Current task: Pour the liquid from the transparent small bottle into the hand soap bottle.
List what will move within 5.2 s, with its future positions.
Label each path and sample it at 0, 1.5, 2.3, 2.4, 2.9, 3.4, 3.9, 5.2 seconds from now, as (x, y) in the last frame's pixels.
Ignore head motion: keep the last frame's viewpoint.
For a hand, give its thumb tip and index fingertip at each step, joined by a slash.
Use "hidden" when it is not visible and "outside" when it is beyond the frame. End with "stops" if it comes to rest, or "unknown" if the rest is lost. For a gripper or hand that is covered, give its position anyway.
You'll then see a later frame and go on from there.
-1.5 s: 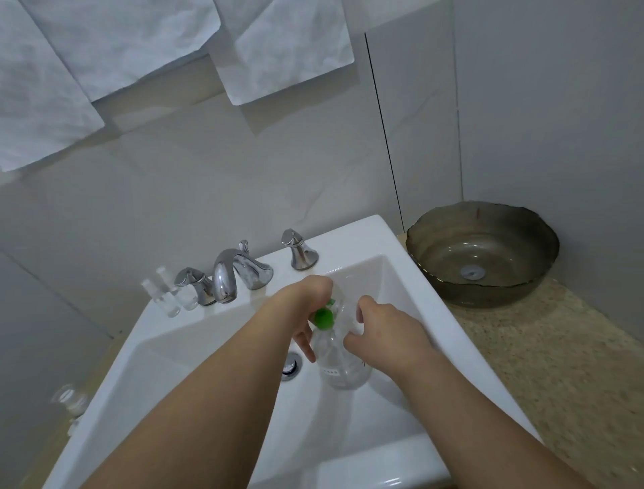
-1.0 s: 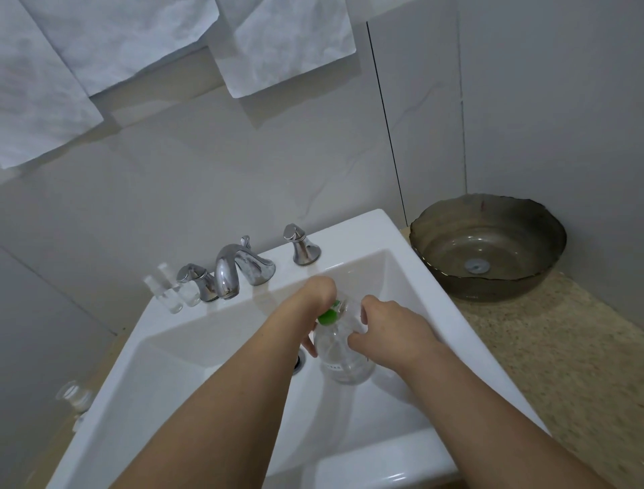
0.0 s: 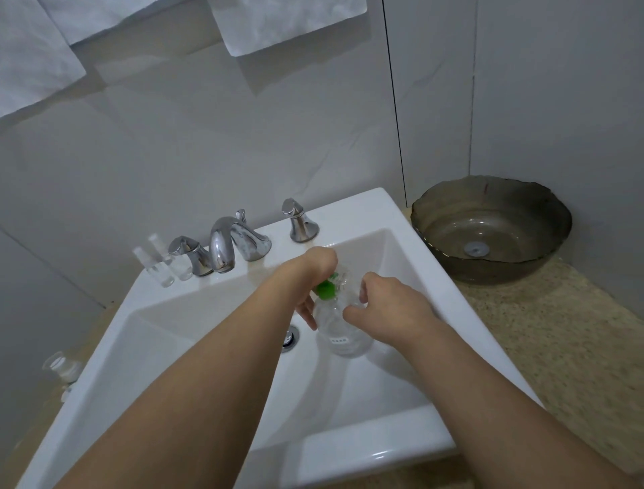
left hand: (326, 268)/(328, 288) (319, 271)/(326, 287) (327, 253)/(322, 282) (322, 263)/(324, 286) (317, 272)/(322, 287) (336, 241)/(328, 282) (317, 274)/(327, 288) (317, 274)/(327, 285)
right hand: (345, 305)/(363, 295) (338, 312)/(354, 304) (336, 299)/(350, 285) (340, 301)/(354, 290) (342, 309)/(357, 301) (337, 301)/(355, 292) (342, 308)/(359, 301) (341, 309)/(359, 302)

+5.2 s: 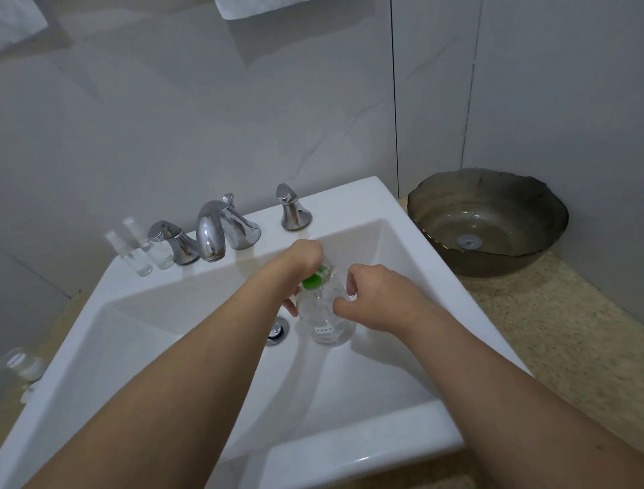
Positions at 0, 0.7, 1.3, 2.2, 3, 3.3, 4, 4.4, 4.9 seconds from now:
left hand: (311, 264)/(319, 275) (311, 262)/(318, 274) (326, 247)/(321, 274) (318, 260)/(324, 276) (317, 259)/(319, 275) (314, 263)/(319, 276) (320, 250)/(320, 273) (317, 263)/(323, 275) (331, 238)/(320, 267)

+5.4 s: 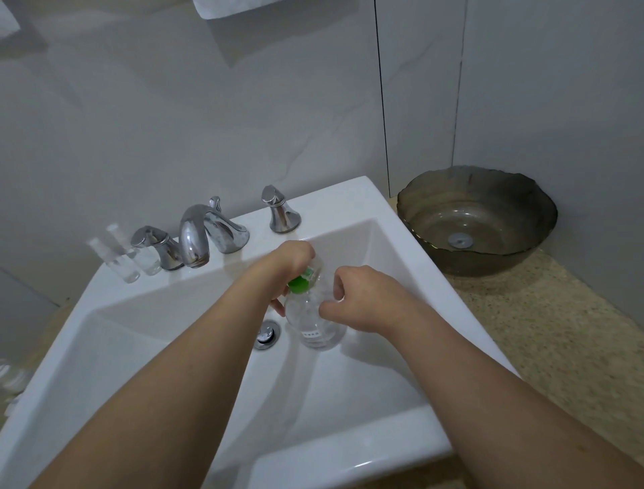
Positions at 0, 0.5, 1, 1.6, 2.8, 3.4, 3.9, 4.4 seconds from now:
left hand: (305, 258)/(312, 273) (321, 241)/(313, 269) (304, 267)/(312, 275) (320, 246)/(316, 271) (316, 233)/(311, 268) (302, 265)/(313, 273) (316, 240)/(312, 270) (303, 260)/(313, 274)

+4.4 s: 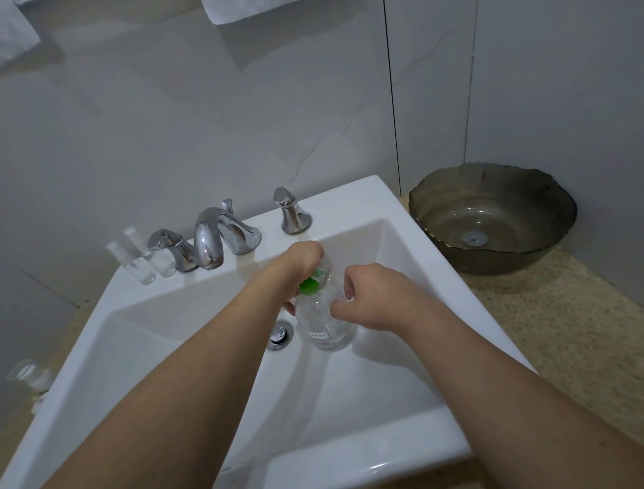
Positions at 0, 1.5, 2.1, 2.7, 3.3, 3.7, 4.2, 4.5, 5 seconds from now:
left hand: (316, 261)/(325, 275) (326, 245)/(321, 272) (311, 265)/(324, 275) (314, 230)/(312, 271) (318, 260)/(323, 275) (314, 263)/(321, 275) (322, 249)/(322, 275) (312, 231)/(316, 270) (316, 251)/(324, 271)
right hand: (336, 305)/(354, 297) (330, 299)/(351, 292) (335, 308)/(352, 299) (329, 301)/(348, 293) (332, 304)/(348, 296) (333, 306)/(350, 298) (332, 301)/(349, 293) (329, 298)/(343, 278) (336, 307)/(352, 300)

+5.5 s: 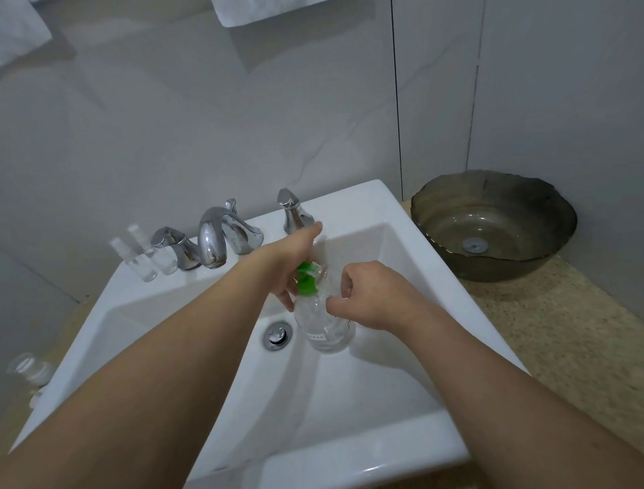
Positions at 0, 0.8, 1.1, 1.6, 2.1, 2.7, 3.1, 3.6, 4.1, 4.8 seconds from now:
left hand: (318, 229)/(321, 273) (317, 249)/(322, 273) (319, 246)/(322, 273) (322, 243)/(321, 269) (316, 244)/(322, 269) (326, 237)/(321, 269) (315, 242)/(321, 268) (323, 240)/(331, 270) (319, 261)/(325, 274) (326, 248)/(317, 269)

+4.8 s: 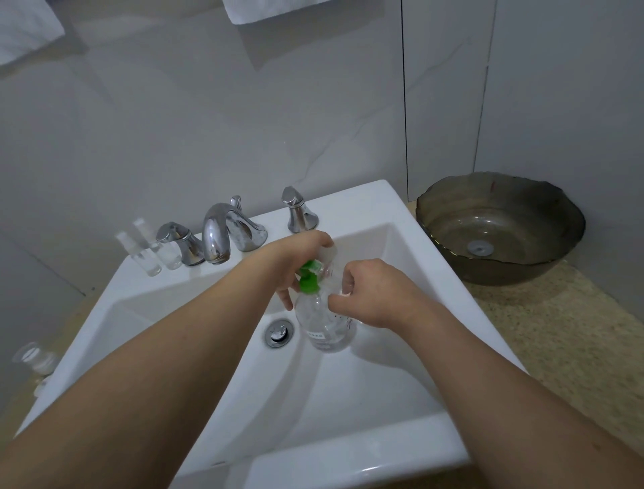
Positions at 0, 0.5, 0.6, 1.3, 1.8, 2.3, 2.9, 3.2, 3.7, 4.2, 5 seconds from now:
left hand: (330, 247)/(320, 267) (320, 257)/(323, 276) (320, 256)/(323, 275) (327, 237)/(320, 273) (323, 242)/(323, 270) (334, 239)/(322, 273) (321, 257)/(321, 277) (331, 236)/(322, 268) (321, 248)/(325, 269) (328, 237)/(326, 272) (311, 262)/(324, 273)

